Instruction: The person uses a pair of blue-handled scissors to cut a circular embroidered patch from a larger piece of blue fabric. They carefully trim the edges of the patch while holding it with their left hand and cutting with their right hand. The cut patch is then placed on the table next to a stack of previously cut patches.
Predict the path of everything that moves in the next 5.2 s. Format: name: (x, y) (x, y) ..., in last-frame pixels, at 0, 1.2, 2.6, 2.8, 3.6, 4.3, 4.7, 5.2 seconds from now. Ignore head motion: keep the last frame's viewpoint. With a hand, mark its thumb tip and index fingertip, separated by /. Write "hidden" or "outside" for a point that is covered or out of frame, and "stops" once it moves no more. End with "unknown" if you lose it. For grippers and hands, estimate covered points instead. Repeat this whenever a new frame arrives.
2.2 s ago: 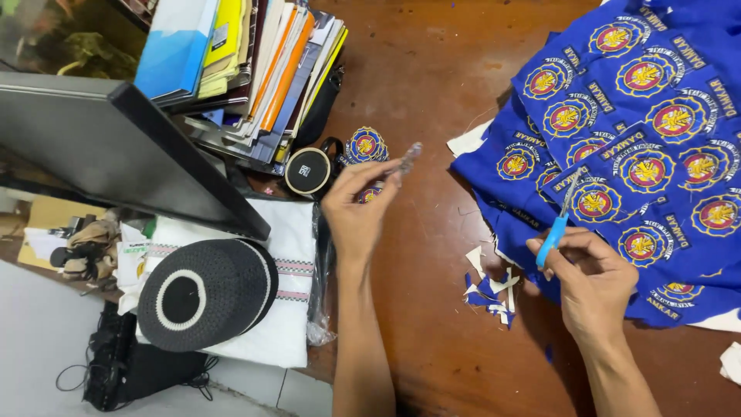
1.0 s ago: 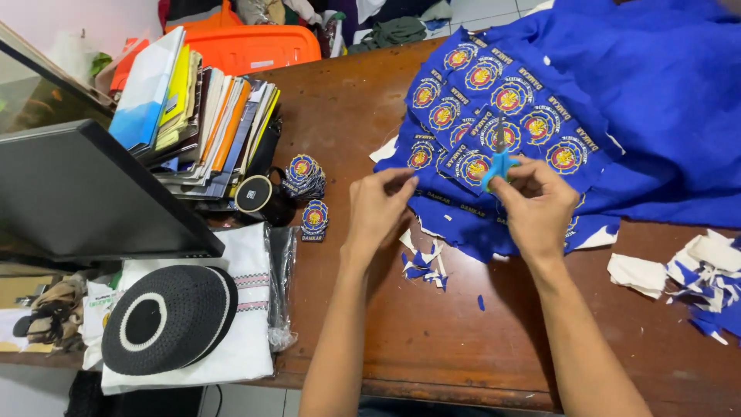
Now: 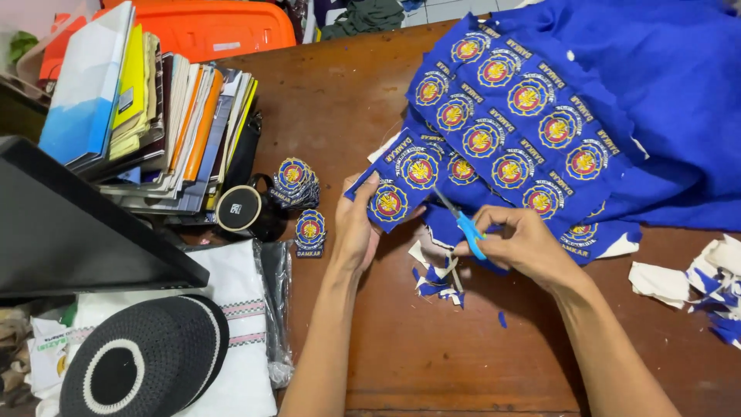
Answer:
blue-handled scissors: (463, 222) (450, 254) stops
rectangular blue fabric patch: (386, 202) (389, 222) (397, 234) (401, 239) (399, 242) (408, 253) stops
rectangular blue fabric patch with white backing: (416, 167) (430, 189) (437, 206) (442, 212) (440, 213) (448, 226) (453, 228) (454, 226)
left hand: (380, 172)/(375, 174) (400, 211)/(397, 186) (404, 229)/(410, 201) (408, 234)/(415, 203) (409, 237)/(420, 204) (426, 251)/(433, 195) (427, 255)/(434, 201) (428, 262)/(440, 238)
right hand: (462, 251)/(473, 247) (446, 276)/(461, 282) (444, 282)/(463, 285) (446, 282)/(424, 269) (443, 283)/(465, 284) (446, 287)/(454, 286) (445, 287)/(451, 283) (441, 282)/(459, 285)

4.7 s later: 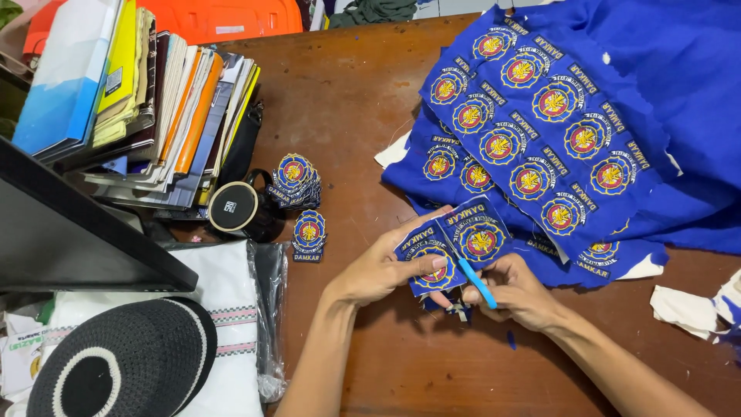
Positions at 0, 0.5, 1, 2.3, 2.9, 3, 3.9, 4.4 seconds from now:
blue-handled scissors: (465, 265) (467, 262) (466, 262) (462, 260) (502, 256) (496, 254) (474, 263) (466, 265)
rectangular blue fabric patch: (430, 261) (432, 262) (432, 264) (415, 257) (384, 243) (391, 245) (393, 212) (410, 220)
left hand: (451, 265)/(459, 204) (451, 273)/(464, 245) (451, 277)/(465, 241) (427, 278)/(463, 226) (407, 234)/(386, 231) (414, 231)/(401, 233) (408, 220)/(396, 201) (437, 230)/(426, 216)
right hand: (463, 296)/(469, 291) (460, 291)/(479, 295) (461, 290)/(479, 293) (459, 280)/(475, 295) (489, 275)/(522, 265) (488, 268)/(512, 265) (466, 290)/(473, 285) (459, 293)/(466, 295)

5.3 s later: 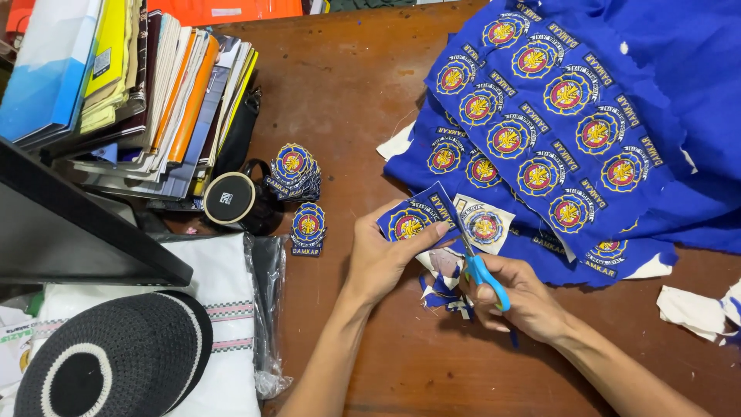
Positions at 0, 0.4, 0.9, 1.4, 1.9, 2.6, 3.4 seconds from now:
left hand: (448, 230)/(435, 212) (444, 228)/(429, 217) (441, 230)/(430, 214) (443, 236)/(430, 216) (442, 237)/(429, 211) (446, 240)/(432, 213) (444, 228)/(418, 242)
right hand: (473, 286)/(473, 294) (474, 294)/(470, 292) (474, 295)/(472, 293) (475, 301)/(482, 298) stops

